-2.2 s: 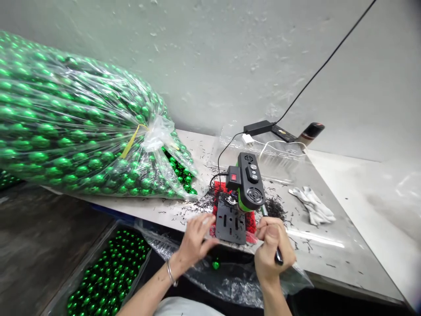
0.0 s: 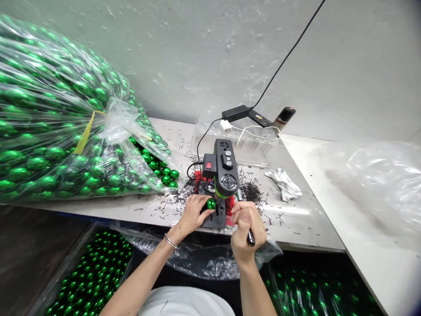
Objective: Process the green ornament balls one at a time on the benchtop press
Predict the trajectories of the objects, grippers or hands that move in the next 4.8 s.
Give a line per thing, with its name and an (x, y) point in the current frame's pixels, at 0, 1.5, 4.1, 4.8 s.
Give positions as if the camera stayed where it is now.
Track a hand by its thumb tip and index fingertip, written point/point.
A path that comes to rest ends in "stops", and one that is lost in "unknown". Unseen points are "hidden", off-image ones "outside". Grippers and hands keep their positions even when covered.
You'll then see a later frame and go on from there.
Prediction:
black press lever handle: (249, 232) (237, 237) (252, 216) (248, 216)
green ornament ball: (173, 185) (173, 185) (176, 179) (210, 202)
left hand: (212, 209)/(212, 199) (214, 211)/(215, 201) (181, 181)/(181, 174) (212, 206)/(212, 197)
right hand: (242, 211)/(234, 226) (235, 225)/(224, 228) (250, 263)/(245, 252) (238, 219)/(248, 201)

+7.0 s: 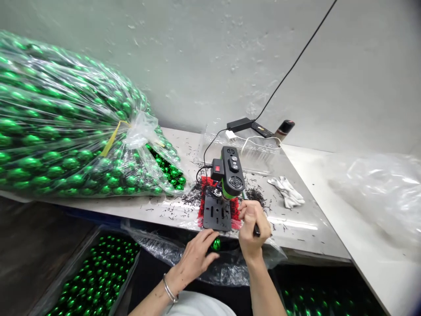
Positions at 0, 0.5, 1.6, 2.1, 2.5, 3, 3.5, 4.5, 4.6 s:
black press lever handle: (255, 226) (254, 226) (258, 220) (257, 223) (248, 233) (241, 236) (252, 230) stops
green ornament ball: (180, 187) hidden (212, 205) (217, 210) (220, 208) (219, 209) (219, 208) hidden hidden
green ornament ball: hidden hidden (180, 187) (180, 187) (180, 187) (180, 187) (180, 187) (196, 192) (198, 195)
left hand: (217, 256)/(221, 236) (182, 182)/(187, 179) (216, 208)/(213, 200) (219, 212)/(218, 204) (221, 212)/(220, 204) (221, 213)/(219, 204) (222, 214)/(219, 204) (195, 191)/(196, 186) (197, 194)/(199, 189)
right hand: (249, 209)/(240, 221) (248, 210)/(241, 222) (253, 201)/(244, 215) (252, 205)/(243, 215) (244, 218)/(236, 225) (240, 226)/(231, 228) (246, 216)/(239, 225) (249, 211)/(241, 223) (248, 211)/(240, 223)

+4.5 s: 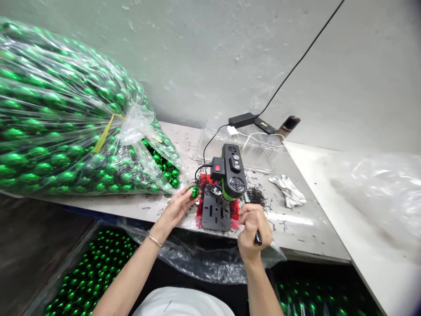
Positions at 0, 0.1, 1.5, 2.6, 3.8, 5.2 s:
black press lever handle: (255, 230) (255, 230) (253, 234) (263, 223) (256, 231) (242, 237)
green ornament ball: (194, 191) (197, 195) (219, 207) (216, 210) hidden hidden
green ornament ball: (175, 183) (175, 183) (175, 183) (175, 183) (193, 194) (218, 208)
left hand: (193, 190)/(195, 185) (196, 193)/(198, 188) (221, 212)/(220, 204) (220, 216)/(218, 205) (194, 194)/(194, 188) (219, 212)/(218, 202)
right hand: (250, 214)/(241, 226) (250, 214)/(241, 226) (247, 219)/(238, 227) (252, 209)/(244, 223) (250, 213)/(241, 226) (239, 227)/(230, 230)

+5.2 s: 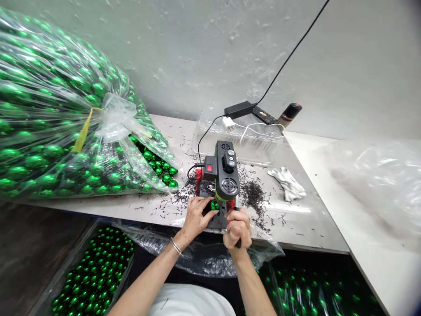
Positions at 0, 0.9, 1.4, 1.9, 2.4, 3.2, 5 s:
black press lever handle: (237, 237) (253, 230) (250, 229) (250, 231) (252, 232) (237, 236) (256, 218)
green ornament ball: (214, 205) (206, 256) hidden hidden hidden hidden hidden
green ornament ball: (173, 184) (173, 184) (175, 183) (197, 198) (213, 204) (215, 205) (228, 259)
left hand: (215, 209)/(214, 199) (209, 239)/(206, 219) (181, 186)/(180, 181) (197, 195)/(197, 189) (214, 206)/(213, 198) (217, 208)/(214, 200) (220, 257)/(228, 234)
right hand: (235, 226)/(226, 229) (246, 213)/(237, 227) (244, 216)/(235, 229) (245, 216)/(236, 229) (245, 214)/(236, 227) (234, 227)/(226, 230) (225, 256)/(230, 241)

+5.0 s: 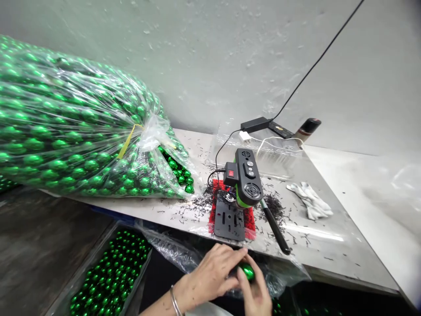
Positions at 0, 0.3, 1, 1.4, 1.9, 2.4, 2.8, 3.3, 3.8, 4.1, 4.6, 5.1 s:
black press lever handle: (276, 231) (276, 231) (276, 231) (275, 231) (276, 235) (275, 241) (257, 248) (258, 249) (275, 241) stops
green ornament ball: (189, 189) (189, 186) (205, 199) (212, 210) (227, 215) (233, 215) (233, 214) (232, 215) (214, 266) hidden hidden hidden
green ornament ball: hidden hidden (192, 191) (192, 191) (192, 191) (192, 191) (192, 191) (192, 191) (192, 191) (196, 191) (207, 203) (212, 207)
left hand: (238, 270)/(246, 246) (191, 191)/(193, 186) (200, 196)/(206, 190) (208, 206)/(213, 206) (228, 219)/(227, 208) (234, 219)/(232, 209) (235, 221)/(232, 210) (235, 221)/(232, 209) (209, 210)/(208, 197) (197, 194)/(199, 187) (208, 204)/(210, 195) (212, 206)/(214, 197)

